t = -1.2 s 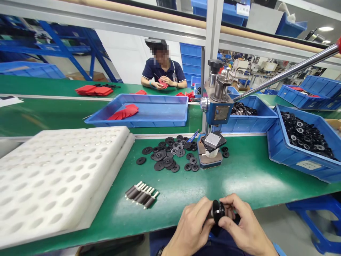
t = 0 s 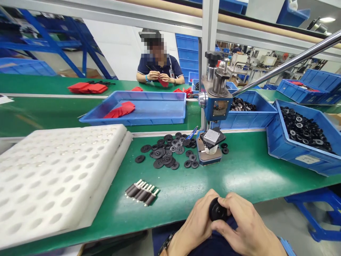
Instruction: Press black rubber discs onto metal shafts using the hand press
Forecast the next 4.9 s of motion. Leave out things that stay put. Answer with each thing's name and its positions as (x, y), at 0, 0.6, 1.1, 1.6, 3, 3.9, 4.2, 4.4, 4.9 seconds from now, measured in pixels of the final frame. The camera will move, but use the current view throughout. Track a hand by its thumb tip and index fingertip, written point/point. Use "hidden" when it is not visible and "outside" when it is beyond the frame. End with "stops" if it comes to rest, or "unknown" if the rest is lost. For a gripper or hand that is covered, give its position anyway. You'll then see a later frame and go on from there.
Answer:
black disc and shaft assembly: (217, 210) (217, 210) (218, 211) (218, 211) (219, 210) (222, 214) (224, 218) stops
left hand: (220, 225)/(223, 211) (220, 223)/(224, 212) (220, 225)/(224, 213) (220, 226)/(225, 213) (218, 220)/(223, 209) (209, 219)/(216, 222) (214, 224)/(219, 228) (213, 223)/(219, 228) (211, 222)/(218, 227)
right hand: (216, 222)/(219, 212) (215, 221)/(218, 212) (216, 221)/(219, 212) (217, 221)/(219, 213) (216, 219)/(219, 211) (226, 223)/(223, 211) (227, 229)/(224, 216) (227, 226)/(224, 215) (227, 224)/(224, 217)

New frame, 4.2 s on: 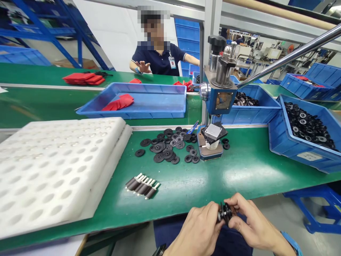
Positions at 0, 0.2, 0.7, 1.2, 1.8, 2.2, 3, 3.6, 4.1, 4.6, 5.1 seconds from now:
black disc and shaft assembly: (224, 213) (224, 212) (223, 211) (222, 208) (216, 208) (217, 208) (218, 207) (222, 208) (222, 209) (221, 207) (216, 207)
left hand: (214, 218)/(219, 223) (213, 217)/(219, 222) (211, 216)/(218, 221) (214, 214)/(221, 214) (223, 216)/(225, 212) (224, 216)/(226, 213) (223, 213)/(227, 210) (214, 212)/(218, 210) (212, 214)/(219, 212) (212, 212)/(218, 211) (219, 215)/(222, 205)
right hand: (228, 224)/(225, 210) (227, 221)/(224, 210) (227, 219)/(224, 212) (223, 217)/(222, 208) (216, 218)/(214, 204) (217, 219)/(215, 205) (220, 217)/(219, 205) (227, 214)/(224, 203) (226, 218)/(224, 207) (224, 215)/(222, 206) (216, 217)/(215, 207)

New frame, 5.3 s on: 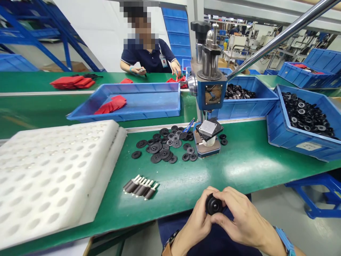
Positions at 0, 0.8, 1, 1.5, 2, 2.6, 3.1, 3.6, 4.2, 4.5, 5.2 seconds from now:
black disc and shaft assembly: (214, 205) (218, 203) (225, 207) (228, 211) (227, 208) (193, 149) (204, 119) (202, 118) (204, 120) stops
press lever with red knob: (286, 38) (286, 38) (286, 38) (286, 38) (286, 38) (286, 38) (286, 38) (297, 36) (276, 103) (271, 121) (257, 129)
left hand: (215, 217)/(220, 202) (214, 207)/(218, 204) (219, 213)/(222, 209) (220, 216)/(227, 212) (219, 214)/(226, 208) (196, 151)/(191, 148) (208, 120)/(206, 123) (209, 119)/(208, 124) (209, 120)/(206, 128) (210, 120)/(203, 129) (210, 121)/(209, 124)
right hand: (214, 214)/(212, 202) (228, 207)/(218, 188) (237, 191)/(215, 184) (232, 185)/(205, 199) (231, 183)/(207, 192) unknown

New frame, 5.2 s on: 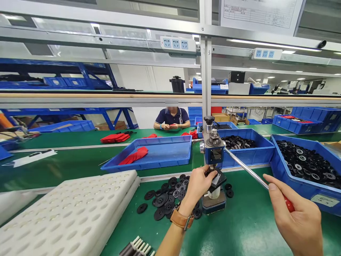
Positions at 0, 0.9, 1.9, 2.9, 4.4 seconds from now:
press lever with red knob: (257, 178) (257, 176) (255, 174) (251, 175) (246, 177)
right hand: (268, 187)/(262, 179) (274, 184)/(265, 178) (259, 183)/(256, 178) (259, 190)/(255, 176) (254, 193)/(252, 181)

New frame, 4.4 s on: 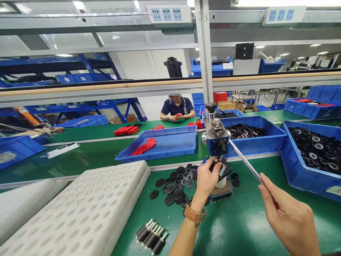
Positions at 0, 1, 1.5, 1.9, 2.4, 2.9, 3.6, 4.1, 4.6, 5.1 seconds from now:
black disc and shaft assembly: (216, 164) (215, 166) (202, 190) (208, 221) (212, 232) (212, 237) (210, 244) (209, 248) (208, 245) (208, 237)
press lever with red knob: (253, 171) (251, 172) (274, 109) stops
left hand: (219, 163)/(221, 160) (219, 163)/(221, 161) (199, 183)/(202, 189) (207, 213)/(207, 220) (206, 223)/(208, 218) (207, 226)/(210, 222) (204, 233)/(207, 241) (204, 239)/(206, 248) (205, 231)/(207, 241) (210, 223)/(203, 240)
right hand: (263, 189)/(261, 176) (259, 187)/(259, 181) (297, 191)/outside (224, 238)/(222, 209) (221, 245)/(212, 239) (222, 250)/(219, 239) outside outside outside/(221, 244) (236, 241)/(232, 228)

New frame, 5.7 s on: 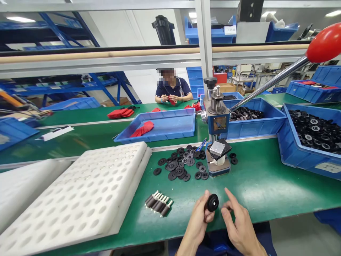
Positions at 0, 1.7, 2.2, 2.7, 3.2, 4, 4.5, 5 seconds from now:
metal shaft with dark sleeve: (166, 208) (166, 208) (166, 208) (175, 209) (173, 205) (184, 203) (196, 203) (210, 207)
black rubber disc: hidden hidden hidden hidden hidden (199, 172) (209, 187) (215, 200)
left hand: (208, 189)/(210, 203) (196, 202)/(199, 206) (160, 205)/(160, 193) (160, 203)/(157, 193) (172, 201)/(180, 199) (185, 199)/(189, 196) (197, 201)/(200, 196) (213, 207)/(214, 204)
right hand: (225, 209)/(225, 188) (258, 111)/(254, 110) (178, 205)/(171, 195) (180, 210)/(177, 212) (186, 188)/(179, 181) (200, 173)/(199, 175) (210, 184)/(210, 188) (216, 194)/(215, 200)

